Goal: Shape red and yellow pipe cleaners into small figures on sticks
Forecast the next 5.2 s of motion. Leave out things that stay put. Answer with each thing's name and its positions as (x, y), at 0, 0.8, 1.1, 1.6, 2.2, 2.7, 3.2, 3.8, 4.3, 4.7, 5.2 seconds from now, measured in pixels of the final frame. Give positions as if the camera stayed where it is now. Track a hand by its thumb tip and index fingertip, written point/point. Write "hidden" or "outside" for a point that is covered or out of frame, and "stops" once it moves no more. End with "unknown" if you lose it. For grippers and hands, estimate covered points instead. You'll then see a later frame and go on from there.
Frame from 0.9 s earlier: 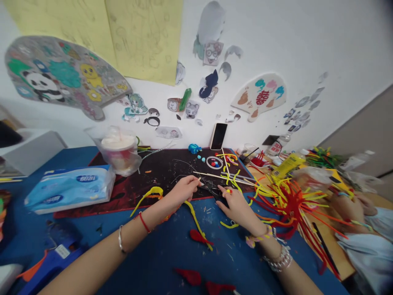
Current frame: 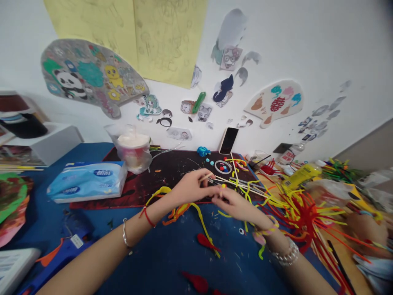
short wooden stick: (208, 174) (215, 182) (220, 191) (214, 194) (218, 197) (217, 200) (224, 205) (233, 205) hidden hidden hidden
red pipe cleaner petal: (205, 241) (206, 236) (212, 223) (208, 219) (226, 207) (227, 206) (238, 205) (246, 210) (240, 208) (236, 206) (242, 203)
left hand: (218, 189)/(215, 184) (215, 185)/(214, 190) (221, 194)/(220, 200) (217, 198)/(214, 201) (225, 206)/(220, 211) (225, 205)/(220, 210) (228, 201)/(227, 204) (234, 205)/(234, 211) (236, 204)/(229, 215) (231, 204)/(233, 207) (228, 203)/(235, 196)
right hand: (216, 197)/(215, 200) (208, 240)/(204, 236) (228, 209)/(226, 209) (212, 223)/(207, 219) (230, 207)/(228, 211) (235, 206)/(230, 203) (234, 206)/(230, 202) (240, 210)/(243, 210) (246, 214)/(247, 220) (242, 206)/(239, 202) (245, 205)/(246, 194)

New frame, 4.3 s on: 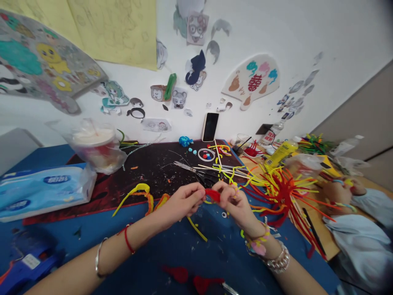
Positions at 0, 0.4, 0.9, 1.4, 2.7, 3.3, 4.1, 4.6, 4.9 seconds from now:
short wooden stick: hidden hidden hidden hidden (205, 195) (205, 195) (204, 196) (190, 213) hidden
red pipe cleaner petal: (212, 195) (210, 193) (216, 190) (214, 192) (213, 192) (210, 198) (210, 189) (207, 191) (214, 187)
left hand: (208, 193)/(203, 204) (205, 192)/(209, 195) (202, 192)/(211, 183) (204, 196)/(214, 192) (207, 196)/(207, 198) (204, 203)/(204, 208) (208, 200)/(204, 196) (209, 200)/(204, 198) (209, 201)/(205, 192)
right hand: (218, 201)/(221, 206) (217, 193)/(214, 189) (219, 191)/(220, 180) (216, 192)/(217, 181) (210, 195)/(212, 185) (204, 200)/(207, 191) (213, 192)/(214, 183) (212, 193)/(213, 185) (217, 189)/(219, 184)

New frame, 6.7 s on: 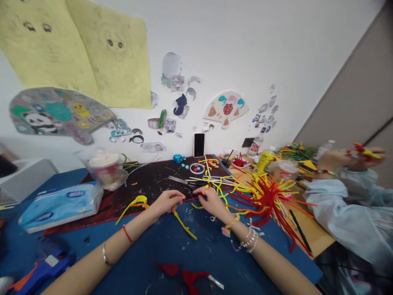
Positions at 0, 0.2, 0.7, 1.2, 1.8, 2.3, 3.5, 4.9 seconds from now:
red pipe cleaner petal: (193, 198) (201, 191) (201, 192) (184, 205) stops
left hand: (185, 198)/(185, 200) (180, 195)/(181, 197) (177, 195)/(179, 197) (182, 201)/(182, 204) (182, 205)/(181, 209) (183, 204)/(182, 205) (185, 203)/(184, 207) (184, 207)/(188, 204)
right hand: (201, 196)/(194, 194) (204, 184)/(198, 185) (204, 193)/(199, 192) (185, 205)/(186, 202) (184, 209)/(185, 211) (186, 206)/(187, 212) (190, 208)/(186, 206) (187, 205)/(189, 209)

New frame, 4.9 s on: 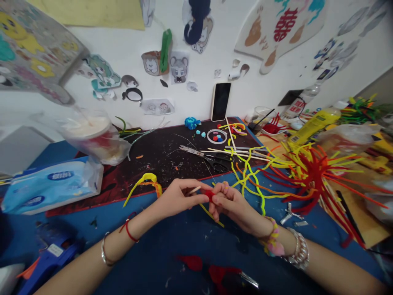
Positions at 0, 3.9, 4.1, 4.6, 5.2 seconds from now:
short wooden stick: (195, 190) (197, 189) (197, 189) (197, 190) (188, 180)
red pipe cleaner petal: (208, 194) (206, 207) (207, 206) (207, 206) (195, 200)
left hand: (208, 199)/(211, 192) (210, 194)/(206, 199) (210, 194)/(207, 199) (210, 193)/(206, 199) (198, 179)/(201, 192)

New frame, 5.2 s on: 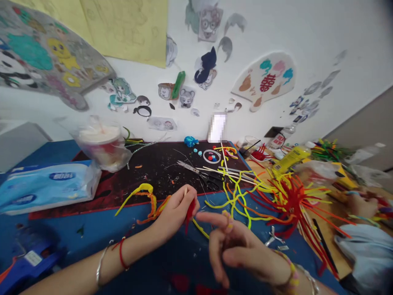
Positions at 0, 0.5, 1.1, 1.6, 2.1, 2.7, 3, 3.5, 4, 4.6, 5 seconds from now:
short wooden stick: (186, 193) (187, 219) (181, 213) hidden hidden (183, 220) (180, 220) (189, 219) (196, 218) (192, 216) (181, 203)
red pipe cleaner petal: (190, 211) (195, 218) (189, 210) (192, 218) (191, 219) (190, 221) (188, 221) (202, 232) (207, 210) (207, 212) (199, 196)
left hand: (195, 192)/(196, 205) (211, 218)/(215, 214) (206, 204)/(204, 213) (199, 197)/(204, 226) (200, 198)/(205, 208) (216, 227)/(215, 218) (218, 227)/(214, 224) (203, 205)/(215, 219) (207, 217)/(202, 226) (207, 216)/(204, 223) (199, 200)/(196, 208)
right hand: (220, 261)/(194, 220) (244, 277)/(200, 218) (246, 268)/(213, 228) (214, 220)/(210, 201) (234, 199)/(214, 193) (249, 215)/(205, 222) (257, 223)/(207, 230) (207, 236)/(205, 229) (211, 210)/(210, 210) (211, 211)/(209, 213) (238, 194)/(215, 199)

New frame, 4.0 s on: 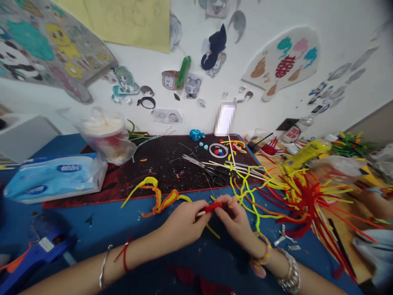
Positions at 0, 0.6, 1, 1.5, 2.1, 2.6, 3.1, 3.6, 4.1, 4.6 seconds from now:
short wooden stick: (201, 214) (197, 212) (185, 199) (183, 197) (190, 208) (198, 220) (184, 209) (181, 210) (182, 206) (182, 214)
red pipe cleaner petal: (213, 206) (213, 209) (205, 192) (198, 194) (202, 209) (206, 221) (197, 209) (194, 209) (193, 204) (195, 217)
left hand: (213, 214)/(207, 222) (213, 213)/(209, 219) (205, 196)/(202, 205) (206, 197)/(204, 201) (218, 215)/(214, 214) (230, 237)/(231, 224) (213, 212)/(215, 211) (210, 207)/(213, 205) (213, 212)/(217, 202) (217, 226)/(223, 220)
right hand: (217, 206)/(216, 207) (217, 208)/(214, 209) (247, 192)/(222, 196) (264, 191)/(224, 187) (220, 223)/(214, 197) (212, 226)/(200, 210) (245, 251)/(209, 207) (257, 254)/(216, 210) (280, 247)/(208, 207) (256, 253)/(195, 240)

